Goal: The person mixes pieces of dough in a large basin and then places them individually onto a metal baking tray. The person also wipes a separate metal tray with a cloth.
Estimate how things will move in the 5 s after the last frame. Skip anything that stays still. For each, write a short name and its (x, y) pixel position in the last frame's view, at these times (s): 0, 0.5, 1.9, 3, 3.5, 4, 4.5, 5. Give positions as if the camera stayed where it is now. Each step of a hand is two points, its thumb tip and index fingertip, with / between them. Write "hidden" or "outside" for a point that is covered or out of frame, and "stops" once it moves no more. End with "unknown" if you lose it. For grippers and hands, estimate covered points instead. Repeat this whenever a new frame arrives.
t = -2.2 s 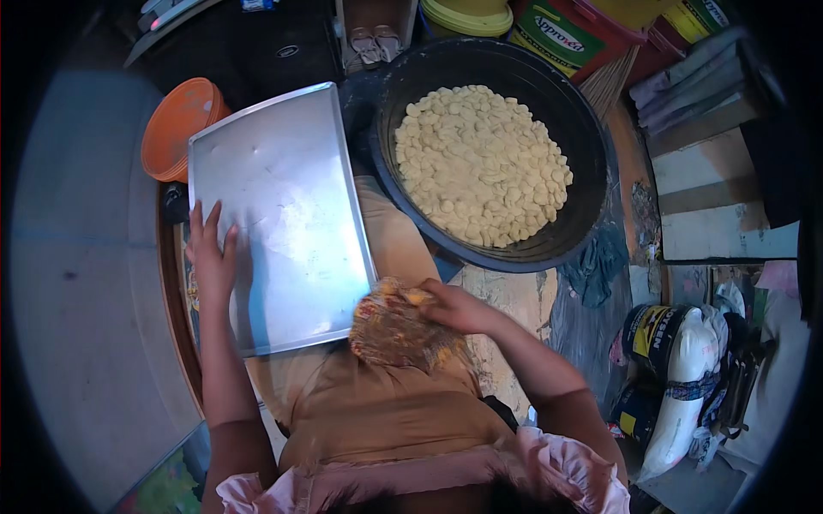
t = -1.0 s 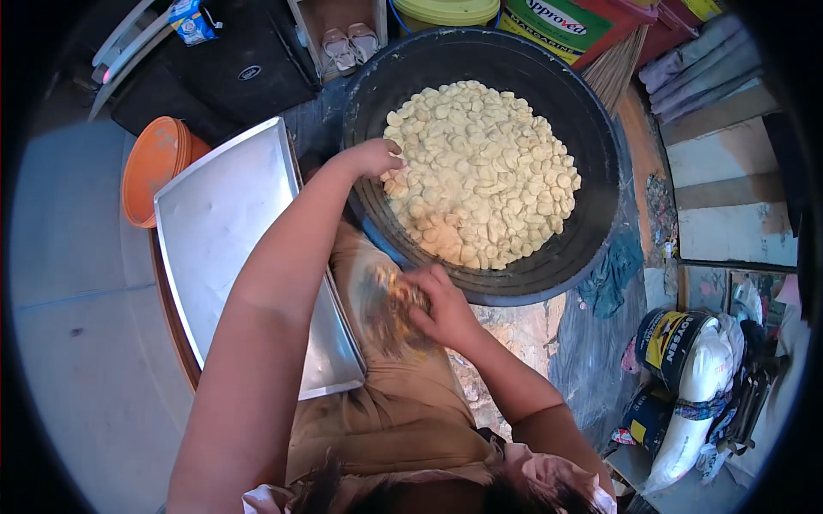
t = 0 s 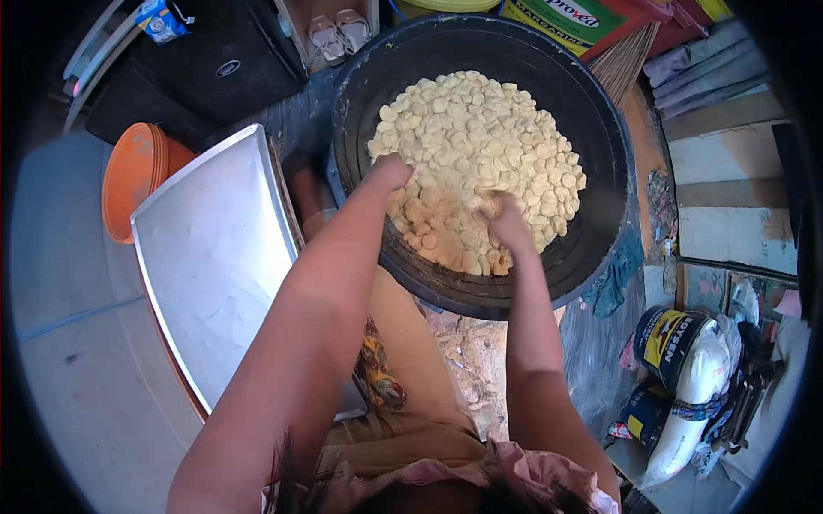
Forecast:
handful of dough pieces: hidden hidden hidden hidden hidden (449, 242) (453, 238) (470, 198)
left hand: (416, 169)/(400, 168) (432, 206)/(416, 200) (423, 174)/(409, 178) (447, 185)/(438, 195) (439, 169)/(422, 169) (458, 193)/(440, 190) (435, 261)/(446, 211) (456, 214)/(452, 177)
right hand: (476, 209)/(496, 182) (490, 180)/(508, 179) (439, 170)/(443, 163) (493, 200)/(508, 196) (456, 179)/(484, 171) (466, 215)/(491, 200) (446, 264)/(466, 218) (468, 216)/(478, 182)

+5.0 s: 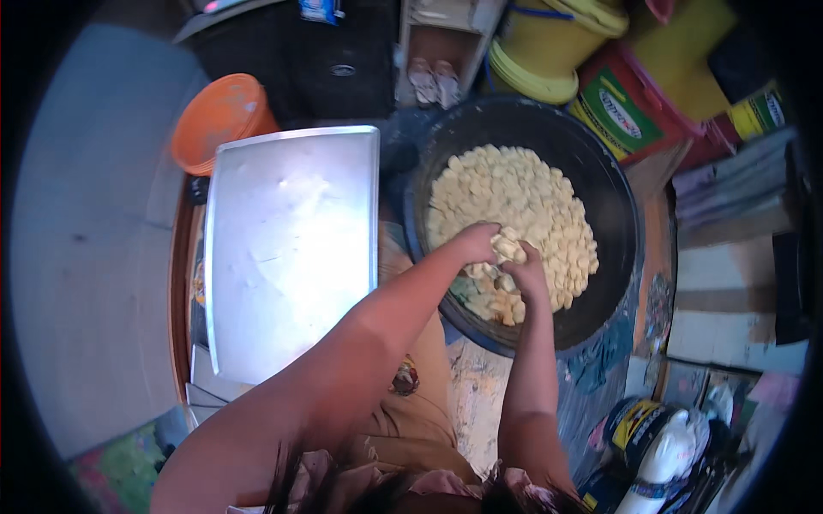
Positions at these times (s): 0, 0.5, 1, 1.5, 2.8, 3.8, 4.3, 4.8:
handful of dough pieces: (504, 251) (296, 234) (283, 278) (289, 291) stops
dough piece: hidden hidden hidden (238, 178) (238, 155) stops
dough piece: hidden hidden hidden (288, 174) (350, 146) (335, 139) stops
left hand: (491, 258)/(496, 229) (291, 270)/(278, 217) (248, 281)/(237, 245) (247, 180)/(242, 161) (305, 156)/(314, 129) (244, 184)/(244, 169) (244, 196)/(245, 178) (254, 208)/(252, 195)
right hand: (500, 262)/(514, 239) (307, 269)/(306, 215) (290, 262)/(292, 221) (279, 198)/(281, 181) (344, 149)/(352, 127) (293, 223)/(293, 197) (279, 179)/(282, 162) (255, 209)/(263, 191)

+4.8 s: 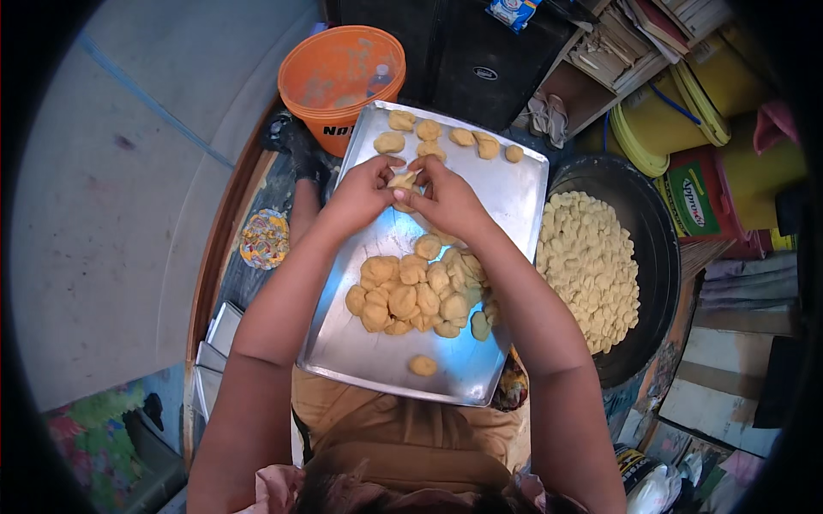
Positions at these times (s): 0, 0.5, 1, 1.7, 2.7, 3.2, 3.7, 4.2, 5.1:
dough piece: hidden hidden hidden hidden (362, 212) (379, 164) stops
dough piece: hidden hidden hidden hidden hidden hidden (457, 220) (496, 200) (497, 199)
left hand: (405, 187)/(402, 172) (418, 173)/(417, 160) (427, 165)/(433, 154) (448, 163)/(454, 157) (372, 215)/(376, 199) (380, 163)/(377, 149) (416, 190)/(424, 171) (462, 201)/(472, 186) (372, 189)/(375, 170)
right hand: (412, 190)/(422, 173) (472, 180)/(475, 164) (453, 221)/(457, 197) (499, 174)/(509, 160) (413, 185)/(412, 171) (446, 200)/(444, 192) (451, 222)/(447, 210) (493, 205)/(501, 187) (385, 239)/(387, 215)

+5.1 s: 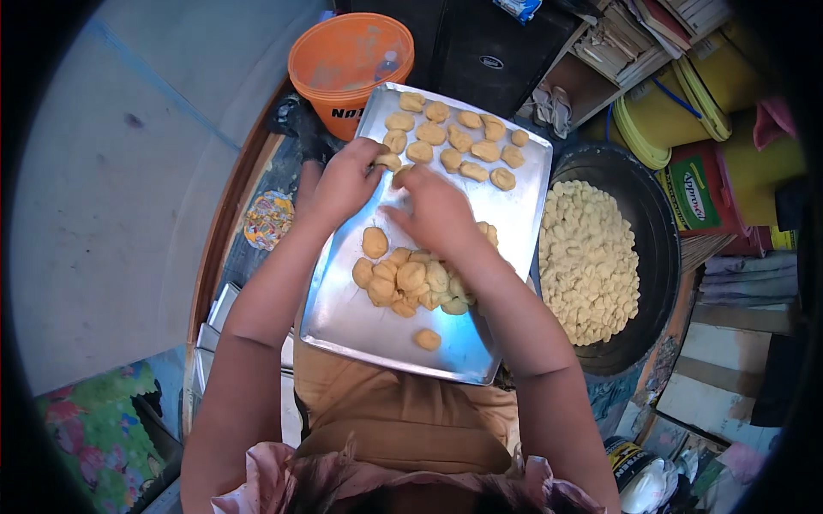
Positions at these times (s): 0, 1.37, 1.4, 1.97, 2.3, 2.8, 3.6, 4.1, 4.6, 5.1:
dough piece: hidden hidden hidden (517, 230) (497, 219) (500, 204) stops
dough piece: hidden hidden hidden hidden (451, 252) (380, 186) (377, 179) stops
left hand: (381, 166)/(384, 147) (466, 199)/(475, 188) (465, 200)/(476, 189) (488, 218)/(510, 201) (447, 258)/(458, 235) (369, 194)/(382, 178) (433, 225)/(443, 206) (461, 228)/(467, 214) (445, 206)/(461, 190) (365, 241)/(368, 228)
right hand: (393, 214)/(396, 190) (494, 210)/(510, 202) (494, 214)/(510, 203) (512, 236)/(516, 227) (485, 233)/(488, 213) (451, 238)/(460, 219) (467, 228)/(471, 214) (493, 232)/(497, 219) (487, 276)/(484, 260) (408, 214)/(415, 201)

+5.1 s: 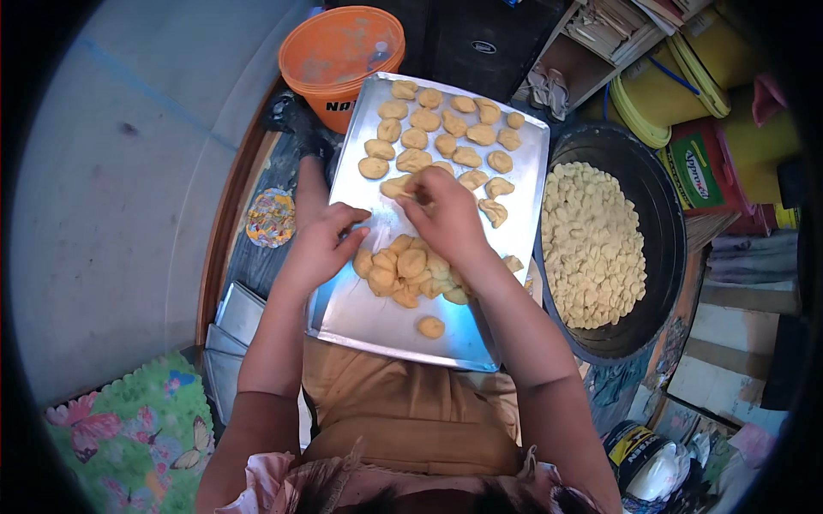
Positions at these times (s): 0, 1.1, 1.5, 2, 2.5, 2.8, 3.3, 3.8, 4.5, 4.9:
dough piece: hidden hidden hidden (474, 270) (486, 263) (490, 243) stops
left hand: (364, 231)/(366, 218) (384, 233)/(388, 212) (405, 237)/(409, 223) (426, 254)/(443, 238) (447, 244)/(465, 234) (434, 249)/(449, 237) (381, 272)/(392, 257) (351, 213)/(353, 192) (363, 157)/(365, 140) (378, 143)/(380, 129)
right hand: (405, 201)/(411, 188) (446, 233)/(445, 215) (447, 245)/(453, 219) (469, 266)/(476, 254) (485, 262)/(493, 244) (493, 249)/(506, 236) (482, 264)/(496, 257) (421, 239)/(420, 221) (405, 215)/(408, 198) (401, 211)/(409, 195)

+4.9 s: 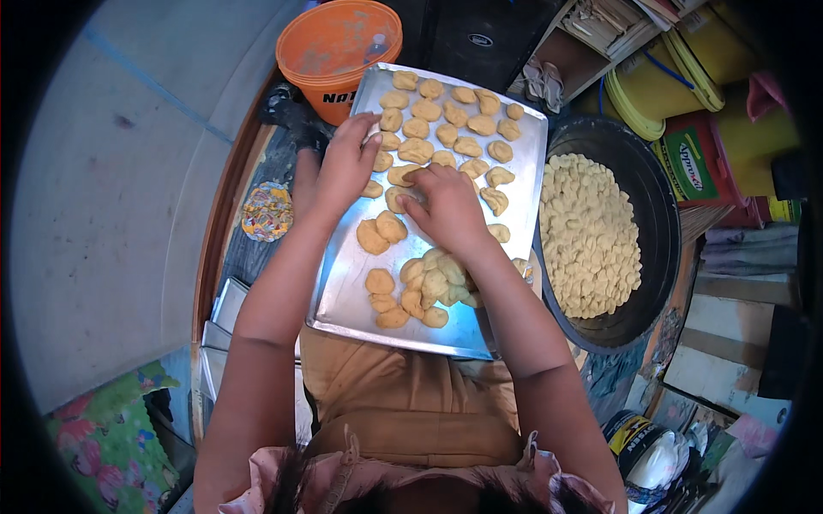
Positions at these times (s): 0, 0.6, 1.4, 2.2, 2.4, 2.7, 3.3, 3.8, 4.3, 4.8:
left hand: (380, 132)/(381, 119) (365, 235)/(364, 209) (393, 236)/(401, 217) (414, 242)/(422, 231) (416, 244)/(425, 230) (456, 266)/(463, 255) (425, 321)/(444, 305) (355, 250)/(351, 236) (384, 269)/(388, 252) (411, 287)/(420, 266)
right hand: (403, 199)/(411, 184) (402, 236)/(392, 217) (442, 283)/(444, 268) (469, 263)/(465, 251) (442, 276)/(443, 267) (496, 270)/(500, 261) (480, 311)/(481, 303) (384, 290)/(377, 273) (417, 295)/(417, 278) (453, 282)/(455, 268)

